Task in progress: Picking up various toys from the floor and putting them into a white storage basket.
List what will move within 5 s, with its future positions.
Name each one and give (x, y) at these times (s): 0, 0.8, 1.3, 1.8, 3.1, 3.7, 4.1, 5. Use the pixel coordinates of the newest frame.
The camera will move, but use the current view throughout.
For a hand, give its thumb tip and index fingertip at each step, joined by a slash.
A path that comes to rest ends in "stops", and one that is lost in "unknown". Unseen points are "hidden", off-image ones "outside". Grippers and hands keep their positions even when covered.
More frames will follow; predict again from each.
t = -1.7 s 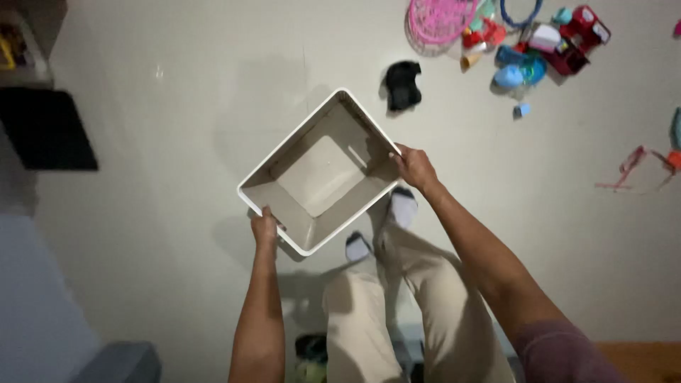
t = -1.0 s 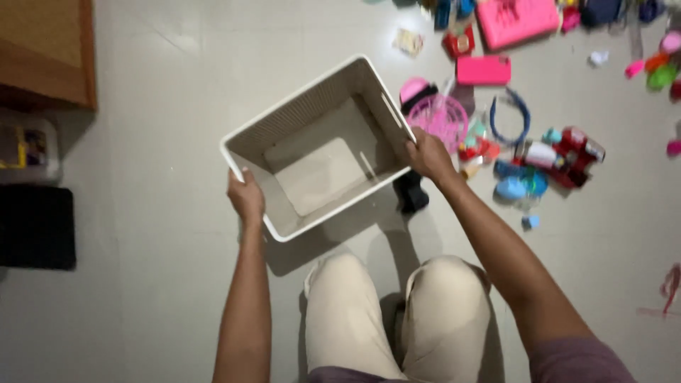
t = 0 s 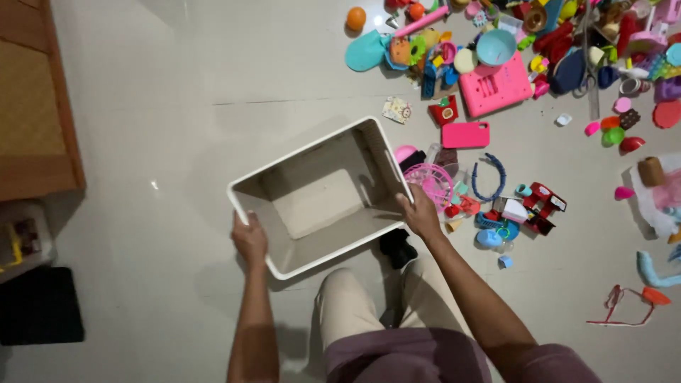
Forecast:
white storage basket: (321, 198) (338, 241) (354, 248) (356, 253) (342, 242) (346, 240) (343, 241) (351, 244)
round pink toy basket: (429, 186) (455, 189) (325, 231) (320, 234) (316, 222) stops
clear bowl with small toys and blue headband: (460, 198) (460, 198) (460, 198) (460, 198) (439, 190) (479, 189) (400, 208) (358, 205)
left hand: (251, 212)/(247, 210) (267, 257)/(261, 249) (274, 265)/(266, 254) (275, 269)/(269, 259) (275, 266)/(276, 262) (275, 262)/(278, 263) (272, 258)/(266, 249) (274, 261)/(269, 252)
right hand: (399, 196)/(404, 186) (474, 214)/(483, 200) (338, 232)/(338, 216) (348, 222)/(346, 211) (457, 216)/(458, 217) (507, 231)/(508, 230) (455, 257)/(454, 254) (387, 222)/(388, 220)

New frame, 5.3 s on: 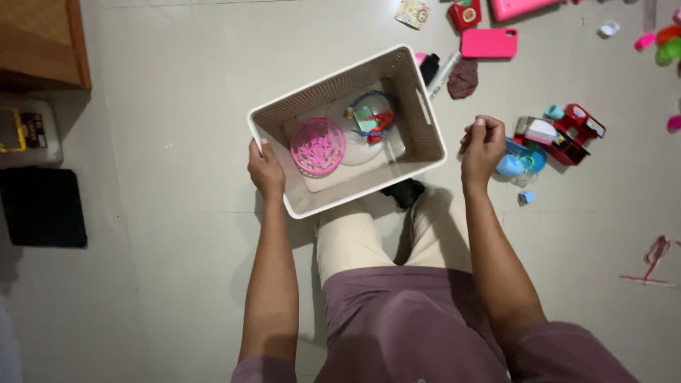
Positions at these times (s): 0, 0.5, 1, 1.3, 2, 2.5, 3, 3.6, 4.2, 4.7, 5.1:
white storage basket: (347, 132) (347, 124) (347, 122) (343, 122) (349, 121) (338, 124) (366, 116) (374, 111) (386, 104) (390, 105) (378, 104)
black plastic toy: (403, 193) (398, 190) (482, 138) (425, 95) (386, 126) (425, 117) stops
red toy vehicle: (575, 134) (575, 134) (575, 134) (575, 134) (575, 134) (575, 134) (573, 136) (604, 97) (346, 118) (330, 115) (332, 115)
left hand: (264, 140)/(263, 137) (263, 140)/(258, 135) (264, 138)/(262, 134) (263, 137)/(260, 133) (268, 135)/(262, 134) (270, 139)/(251, 131) (306, 125)/(289, 110) (306, 124)/(288, 113) (303, 116)/(288, 104) (306, 118)/(292, 107) (304, 115)/(293, 103)
right hand: (480, 119)/(477, 119) (396, 175)/(396, 164) (496, 135)/(502, 125) (445, 101)/(445, 75) (400, 116)/(397, 103) (560, 135)/(569, 126) (552, 162)/(585, 137) (591, 137)/(617, 106) (374, 130)/(357, 117) (356, 132)/(344, 110) (477, 108)/(479, 95)

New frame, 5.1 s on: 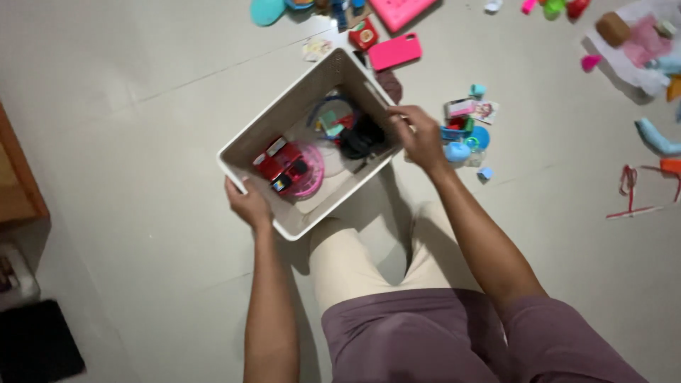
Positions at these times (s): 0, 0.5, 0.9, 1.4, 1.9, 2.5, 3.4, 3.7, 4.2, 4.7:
small white and pink toy: (461, 109) (464, 109) (458, 108) (441, 77) (316, 177) (302, 202) stops
small blue toy basket with red and green pieces: (454, 131) (454, 131) (454, 131) (454, 131) (454, 131) (454, 131) (450, 134) (444, 132) (441, 102) (317, 188)
left hand: (245, 178)/(233, 170) (244, 180)/(244, 180) (245, 180)/(247, 182) (258, 174)/(238, 157) (259, 179)/(257, 171) (260, 175)/(257, 169) (259, 173)/(259, 166) (258, 171)/(259, 165) (257, 171)/(259, 167) (254, 176)/(254, 170)
right hand: (393, 122)/(390, 110) (457, 117)/(480, 92) (451, 115)/(472, 92) (434, 95)/(458, 58) (322, 187)/(301, 166) (314, 190)/(304, 173) (446, 143)/(459, 108) (443, 138)/(443, 118) (437, 112)/(439, 86) (321, 197)/(298, 184)

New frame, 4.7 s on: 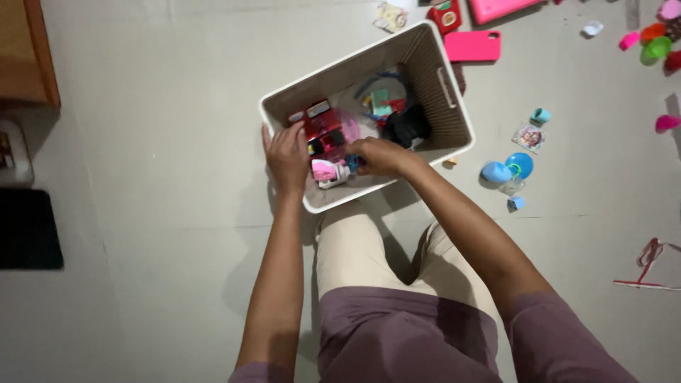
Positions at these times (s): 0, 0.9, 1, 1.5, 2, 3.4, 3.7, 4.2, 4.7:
bunch of blue toy cup, plate and bottle: (505, 170) (505, 170) (505, 170) (505, 170) (504, 163) (523, 127) (420, 111) (366, 142) (369, 153)
right hand: (357, 174)/(338, 154) (397, 144)/(392, 127) (437, 142)/(434, 130) (490, 190)/(524, 158) (487, 173)/(519, 150) (516, 127)/(538, 115) (414, 122)/(431, 92) (376, 160)/(372, 133) (366, 136)/(363, 117)

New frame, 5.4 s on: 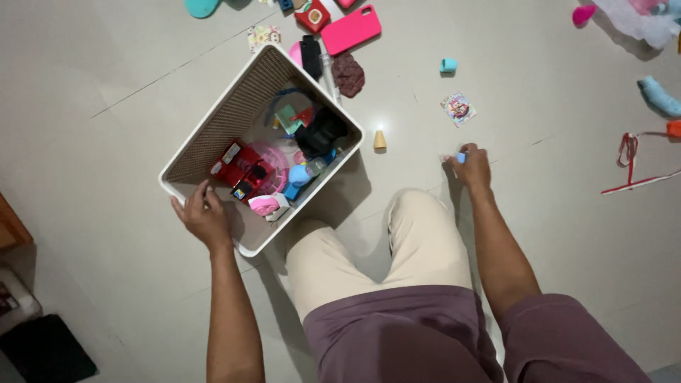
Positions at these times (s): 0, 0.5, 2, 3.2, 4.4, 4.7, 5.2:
white storage basket: (262, 149) (262, 148) (251, 158) (265, 146) (266, 145) (260, 145) (249, 138)
small light blue block: (461, 157) (451, 85) hidden (304, 184) stops
small cartoon picture card: (459, 109) (459, 109) (459, 109) (468, 107) (301, 171) (310, 175) (280, 152)
left hand: (208, 189)/(208, 182) (206, 189)/(208, 182) (208, 191)/(205, 184) (210, 187)/(209, 180) (209, 187)/(209, 178) (204, 188)/(202, 179) (202, 179)/(200, 171)
right hand: (447, 157)/(465, 149) (447, 84)/(460, 56) (292, 201)/(271, 187) (437, 108)/(437, 111) (286, 170)/(300, 164) (297, 170)/(283, 156) (320, 89)/(316, 63)

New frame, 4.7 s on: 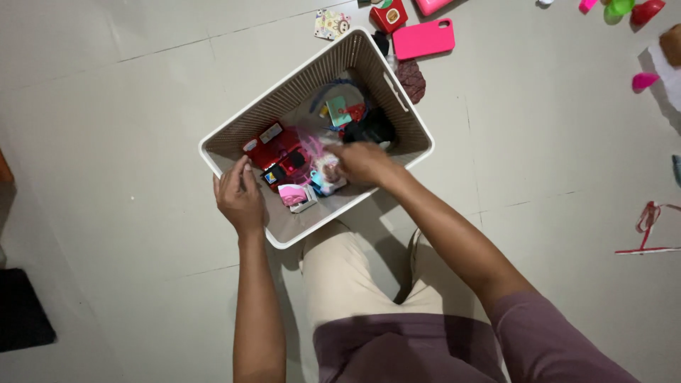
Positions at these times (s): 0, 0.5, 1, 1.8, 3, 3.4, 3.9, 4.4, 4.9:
white storage basket: (317, 137) (309, 127) (271, 62) (249, 45) (264, 59) (312, 109) (326, 130) (333, 127) (342, 136)
small cartoon picture card: (330, 172) (305, 140) stops
large pink toy tablet: (434, 5) (434, 5) (434, 5) (434, 5) (434, 5) (434, 5) (457, 2) (485, 17) (374, 64)
left hand: (246, 168)/(246, 158) (244, 157)/(243, 148) (216, 104)/(215, 96) (202, 82)/(200, 72) (220, 106)/(210, 91) (249, 157)/(238, 146) (374, 137)/(361, 127) (413, 111)/(398, 113) (400, 148)/(396, 148)
right hand: (340, 169)/(328, 152) (390, 95)/(395, 68) (357, 24)/(359, 5) outside (355, 14)/outside (372, 63)/(360, 30) (483, 9)/(474, 22) (510, 13)/(503, 15) (406, 61)/(403, 54)

